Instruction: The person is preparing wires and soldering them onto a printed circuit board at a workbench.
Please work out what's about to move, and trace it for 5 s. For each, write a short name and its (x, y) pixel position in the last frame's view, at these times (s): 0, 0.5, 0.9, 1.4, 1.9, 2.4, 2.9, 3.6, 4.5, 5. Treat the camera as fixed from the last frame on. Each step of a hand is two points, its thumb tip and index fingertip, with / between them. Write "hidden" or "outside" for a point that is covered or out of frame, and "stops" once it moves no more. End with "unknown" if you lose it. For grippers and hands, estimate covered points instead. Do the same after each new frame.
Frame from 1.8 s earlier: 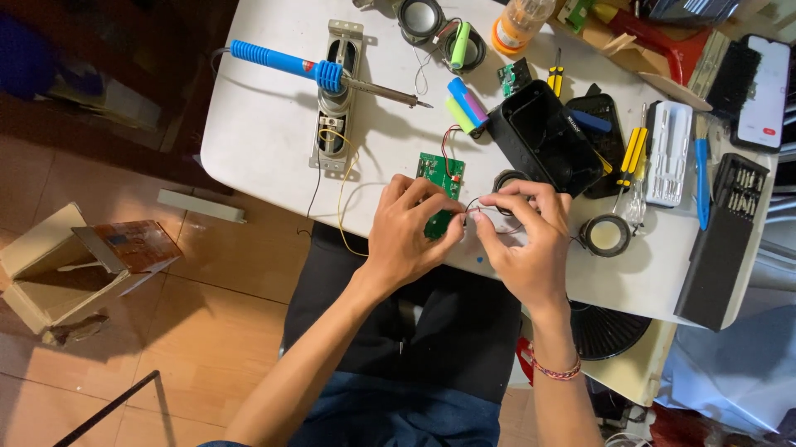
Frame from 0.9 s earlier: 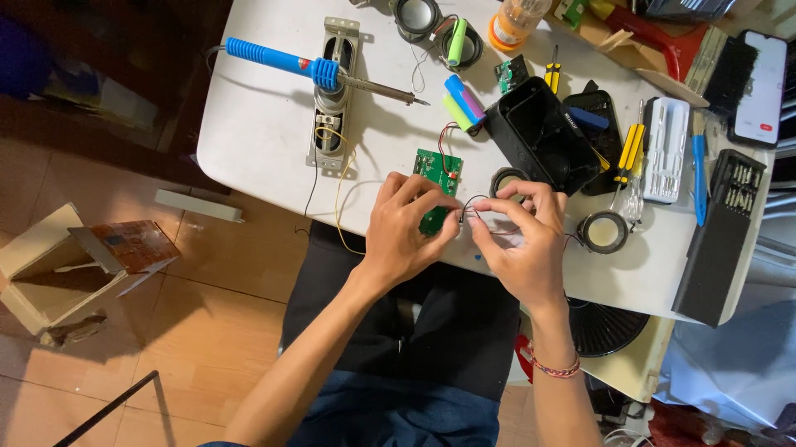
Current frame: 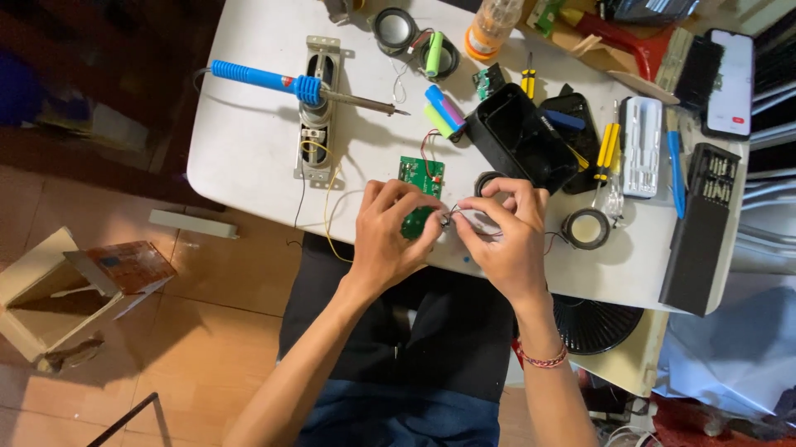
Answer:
green circuit board: (420, 186) (417, 205) stops
thin solder wire: (398, 84) (398, 84) (398, 84) hidden hidden hidden (471, 35) (400, 122) (401, 115) (348, 111)
red and black speaker wires: (458, 212) (464, 219) (468, 225) stops
left hand: (440, 210)/(438, 208) (413, 200)/(420, 193) (395, 199)/(403, 193) (398, 200)/(402, 192) (402, 203)/(405, 197) (403, 203)/(407, 199) (402, 206)/(407, 203) (377, 115)/(387, 116) (326, 106)/(341, 117) (329, 106)/(333, 101)
right hand: (457, 213)/(464, 210) (459, 173)/(459, 165) (444, 82)/(436, 77) (405, 95)/(399, 89) (418, 78)/(409, 89) (423, 54)/(431, 73) (461, 28)/(460, 35) (414, 102)/(421, 107) (445, 122)/(443, 122) (358, 107)/(360, 109)

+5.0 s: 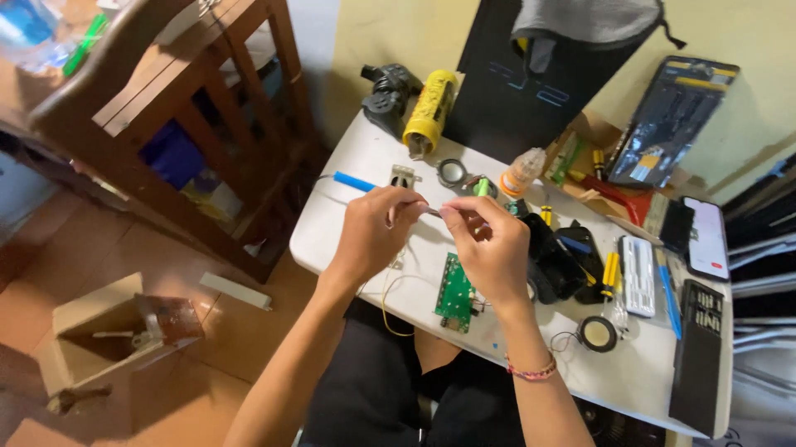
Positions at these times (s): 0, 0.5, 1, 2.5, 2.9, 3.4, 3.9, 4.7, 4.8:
blue soldering iron: (368, 187) (368, 187) (388, 191) (528, 295) (510, 319) (499, 332) (495, 351) (505, 355) (507, 348)
thin solder wire: (434, 209) (340, 201) (340, 197) (477, 254) (466, 261) (459, 268) stops
left hand: (420, 204)/(423, 201) (319, 199)/(324, 199) (325, 204)/(330, 206) (465, 255)/(461, 252) (451, 258)/(449, 259) (444, 273)/(438, 273) (445, 274)/(439, 275) (438, 276)/(433, 283) (436, 273)/(432, 278)
right hand: (444, 206)/(445, 208) (365, 194)/(369, 175) (367, 185)/(369, 183) (522, 325)/(528, 324) (503, 351)/(505, 349) (500, 375)/(505, 362) (485, 393)/(490, 375) (486, 390)/(492, 391) (489, 387)/(496, 384)

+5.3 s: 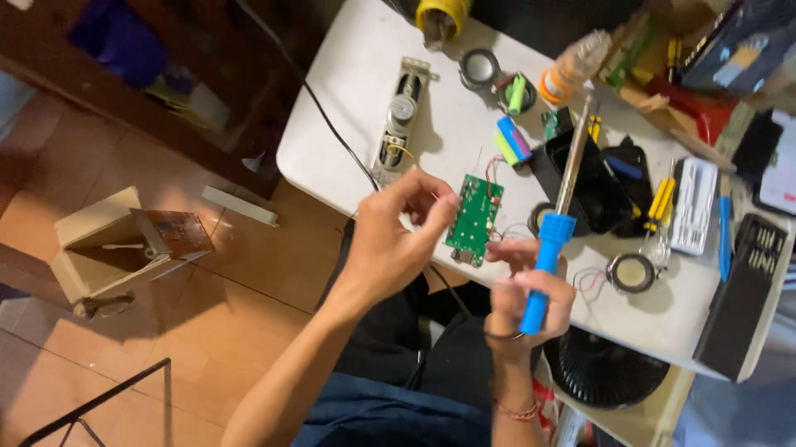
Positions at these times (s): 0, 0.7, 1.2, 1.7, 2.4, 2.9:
blue soldering iron: (557, 227) (527, 213) (531, 218) (528, 217) (522, 205) (505, 186)
green circuit board: (474, 220) (474, 220) (474, 220) (479, 213) (451, 189) (436, 150)
thin solder wire: (468, 184) (473, 201) (461, 251) (462, 248) (454, 239) (440, 229)
left hand: (453, 200)/(451, 201) (466, 217)/(467, 220) (453, 214)/(463, 196) (459, 246)/(485, 190) (432, 210)/(444, 171) (406, 188)/(415, 149)
right hand: (496, 283)/(520, 279) (458, 240)/(481, 262) (470, 240)/(492, 263) (472, 240)/(491, 259) (462, 230)/(483, 247) (452, 216)/(470, 229)

